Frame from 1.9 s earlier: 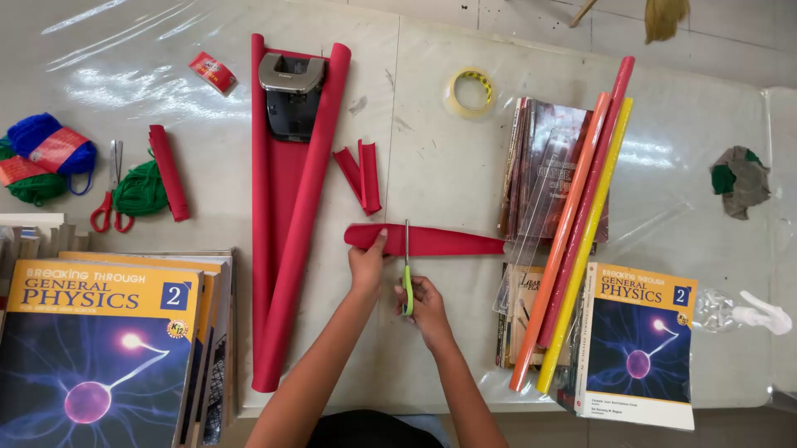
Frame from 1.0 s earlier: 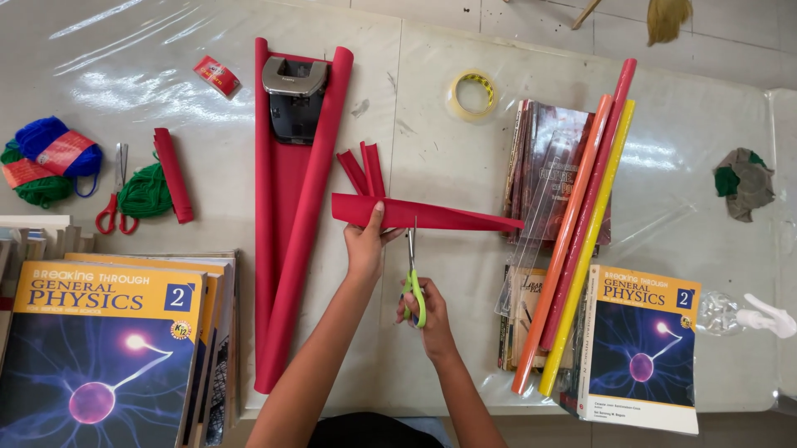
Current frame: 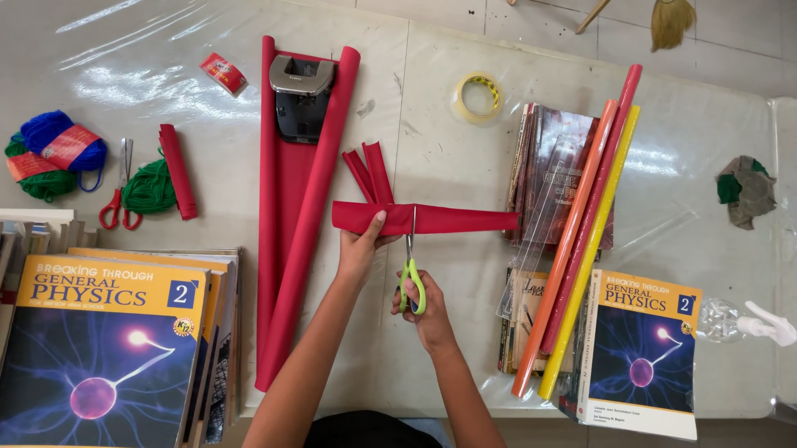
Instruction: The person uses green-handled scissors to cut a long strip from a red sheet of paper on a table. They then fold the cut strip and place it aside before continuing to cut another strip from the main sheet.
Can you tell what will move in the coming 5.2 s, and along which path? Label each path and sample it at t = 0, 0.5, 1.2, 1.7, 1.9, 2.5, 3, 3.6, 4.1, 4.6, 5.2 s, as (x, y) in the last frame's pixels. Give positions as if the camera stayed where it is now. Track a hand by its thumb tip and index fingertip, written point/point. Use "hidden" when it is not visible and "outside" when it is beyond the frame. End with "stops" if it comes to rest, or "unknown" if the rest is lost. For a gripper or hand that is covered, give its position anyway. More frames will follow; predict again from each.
green-handled scissors: (411, 266) (408, 265) (407, 263) (406, 264) (407, 263) (406, 261) (408, 262) (431, 262) (437, 264) (450, 270) (473, 255)
long red paper strip: (423, 219) (425, 217) (423, 216) (423, 215) (424, 218) (424, 224) (451, 221) (451, 221) (454, 223) (445, 225) (440, 227)
short curled red paper piece: hidden hidden hidden hidden hidden hidden (368, 222) (375, 162) (364, 166) stops
left hand: (380, 211)/(386, 210) (372, 208)/(380, 209) (373, 208)/(380, 209) (373, 207)/(380, 208) (375, 209)/(382, 211) (377, 217)/(384, 219) (375, 218)/(382, 221) (376, 175)/(360, 153) (425, 222)/(427, 217) (424, 239)/(425, 214) (411, 231)/(409, 222)
right hand: (408, 279)/(400, 276) (400, 281)/(398, 274) (397, 281)/(398, 273) (394, 283)/(398, 274) (395, 282)/(398, 272) (395, 279)/(398, 269) (394, 280)/(400, 271) (418, 280)/(422, 269) (423, 282)/(426, 272) (434, 285)/(440, 279) (456, 260)/(463, 255)

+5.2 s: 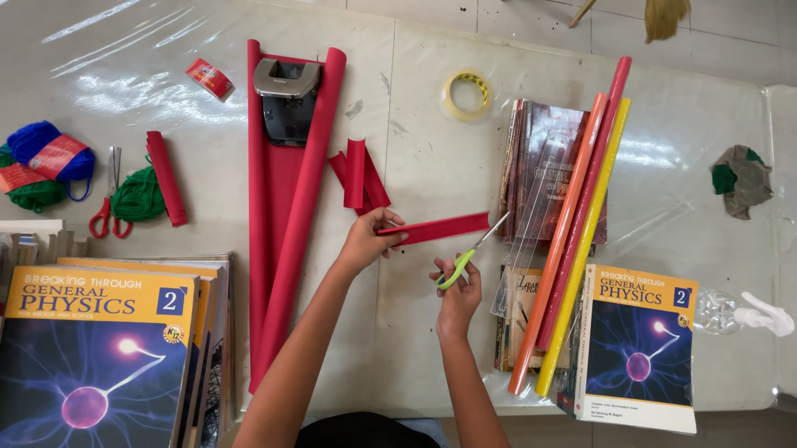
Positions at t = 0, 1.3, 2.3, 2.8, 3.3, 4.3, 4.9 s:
green-handled scissors: (467, 256) (452, 248) (400, 284) (402, 263) (402, 260) stops
long red paper strip: (432, 229) (418, 235) (399, 206) (403, 215) (402, 212) (400, 213) (375, 219)
left hand: (403, 234)/(401, 224) (412, 253)/(412, 241) (394, 219)/(381, 191) (397, 229)/(385, 199) (397, 227)/(383, 199) (396, 228)/(382, 200) (398, 235)/(385, 208)
right hand: (449, 262)/(456, 256) (428, 246)/(442, 246) (386, 300)/(390, 290) (391, 278)/(391, 272) (391, 276)/(391, 270) (387, 278)/(391, 270) (391, 272)/(395, 265)

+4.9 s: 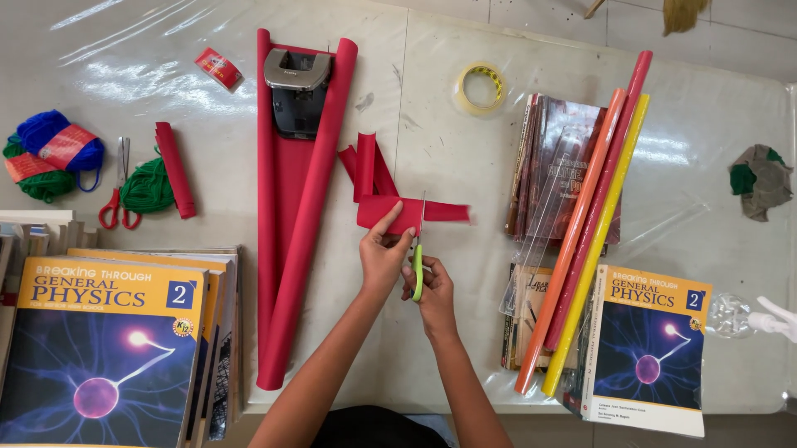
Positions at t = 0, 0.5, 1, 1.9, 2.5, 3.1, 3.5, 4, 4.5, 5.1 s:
green-handled scissors: (418, 250) (418, 250) (448, 244) (476, 243) (474, 244) (473, 249) (492, 244) (495, 248) (491, 246) (503, 249)
long red paper strip: (391, 214) (390, 216) (362, 179) (379, 165) (374, 156) (379, 161) (448, 205) (434, 194) (440, 221) (468, 220)
short curled red paper piece: (365, 167) (365, 167) (365, 167) (383, 155) (388, 154) (387, 159) (455, 212) (447, 221) (449, 219) hidden
short curled red paper piece: (385, 175) (385, 175) (385, 175) (385, 175) (403, 183) (439, 206) (460, 220) (457, 238) stops
short curled red paper piece: (349, 162) (349, 162) hidden hidden hidden (372, 162) (444, 198) hidden hidden hidden
left hand: (413, 230)/(401, 202) (412, 231)/(401, 204) (360, 189)/(333, 149) (378, 172)/(361, 145) (380, 173)/(367, 167) (376, 179)/(351, 152) (438, 204)/(441, 180) (439, 206)/(440, 179) (450, 217)/(443, 189) (450, 215)/(453, 210)
right hand: (405, 267)/(408, 260) (404, 267)/(409, 260) (435, 269)/(455, 241) (465, 269)/(484, 245) (459, 270)/(479, 247) (457, 275)/(478, 252) (474, 269)/(494, 246) (475, 271)/(498, 251) (469, 270)/(494, 249) (487, 275)/(505, 253)

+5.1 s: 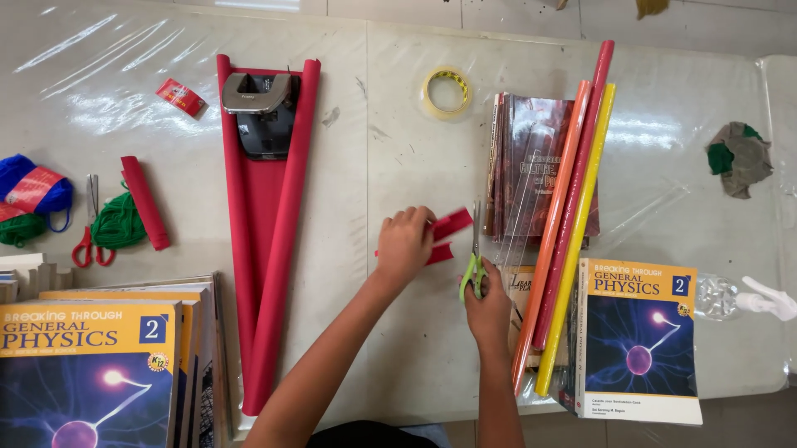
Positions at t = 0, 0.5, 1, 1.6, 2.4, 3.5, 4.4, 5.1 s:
green-handled scissors: (474, 258) (474, 260) (459, 259) (457, 279) stops
long red paper strip: (442, 229) (438, 256) (420, 249) (413, 269) (420, 274) (411, 272) (322, 222) (167, 234)
left hand: (424, 226)/(425, 220) (419, 253)/(424, 246) (403, 260)/(403, 246) (405, 274)/(399, 254) (408, 277)/(406, 270) (391, 276)/(399, 266) (287, 246)/(294, 254) (104, 284)/(92, 272)
right hand: (467, 283)/(483, 258) (466, 287)/(483, 261) (470, 283)/(477, 273) (413, 271)/(419, 259) (428, 266)/(432, 258) (411, 266)/(421, 256) (301, 236)/(305, 242) (102, 263)/(117, 267)

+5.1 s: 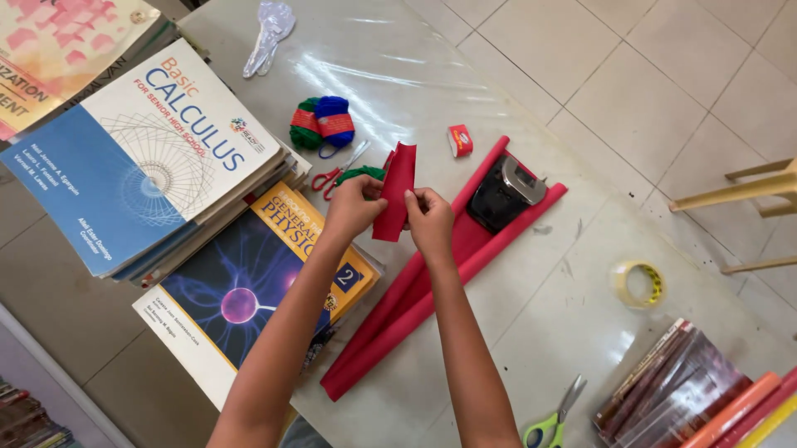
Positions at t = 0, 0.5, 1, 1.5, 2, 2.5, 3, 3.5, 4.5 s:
long red paper strip: (395, 192) (366, 176) (358, 175) (377, 155) stops
large red paper sheet: (430, 271) (430, 271) (430, 271) (438, 249) (447, 267) (452, 279) (448, 279) (442, 279) (457, 300)
left hand: (385, 200)/(381, 186) (352, 173)/(348, 167) (357, 170)/(340, 150) (451, 211)/(450, 205) (474, 258)/(476, 251) (498, 303)/(511, 285) (524, 343)/(532, 309) (525, 365)/(527, 326) (523, 381)/(530, 356)
right hand: (408, 190)/(404, 197) (366, 168)/(374, 169) (371, 184)/(382, 186) (442, 222)/(452, 206) (479, 268)/(488, 247) (510, 294)/(525, 282) (537, 314)/(552, 305) (535, 277)/(537, 260) (521, 296)/(545, 277)

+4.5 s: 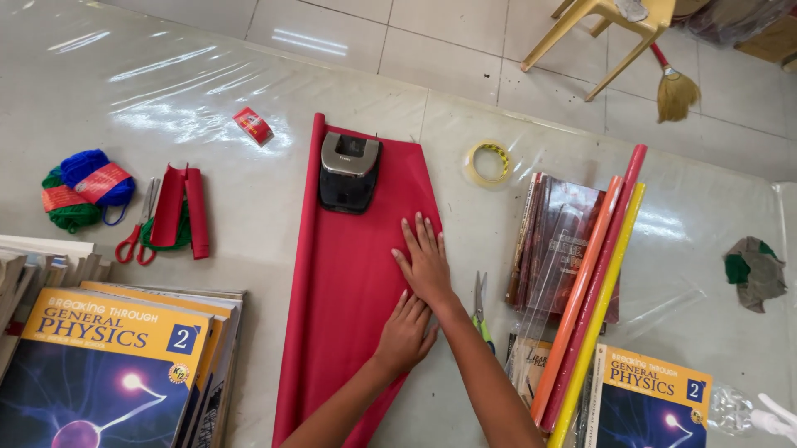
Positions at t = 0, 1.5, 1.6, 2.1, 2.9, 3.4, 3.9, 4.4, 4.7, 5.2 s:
large red paper sheet: (361, 280) (357, 260) (353, 260) (345, 259) (343, 271) (362, 276) (366, 273) (371, 265) stops
black and silver hole punch: (349, 172) (338, 172) (335, 171) (321, 165) (333, 171) stops
roll of clear tape: (488, 163) (488, 163) (488, 163) (488, 163) (488, 163) (488, 163) (492, 163) (493, 163) (510, 159) (458, 167)
left hand: (436, 325)/(430, 299) (366, 191)/(327, 170) (361, 190)/(323, 168) (348, 186)/(310, 164) (391, 330)/(396, 294) (412, 347)/(431, 320) (450, 354)/(450, 315) (458, 292)/(467, 213) stops
right hand: (393, 251)/(404, 220) (392, 199)/(399, 176) (391, 199)/(398, 177) (391, 200)/(396, 178) (393, 203)/(401, 177) (436, 196)/(451, 176) (454, 186)/(483, 165) (478, 171)/(485, 176) (500, 176)/(510, 174) (460, 187)/(464, 178)

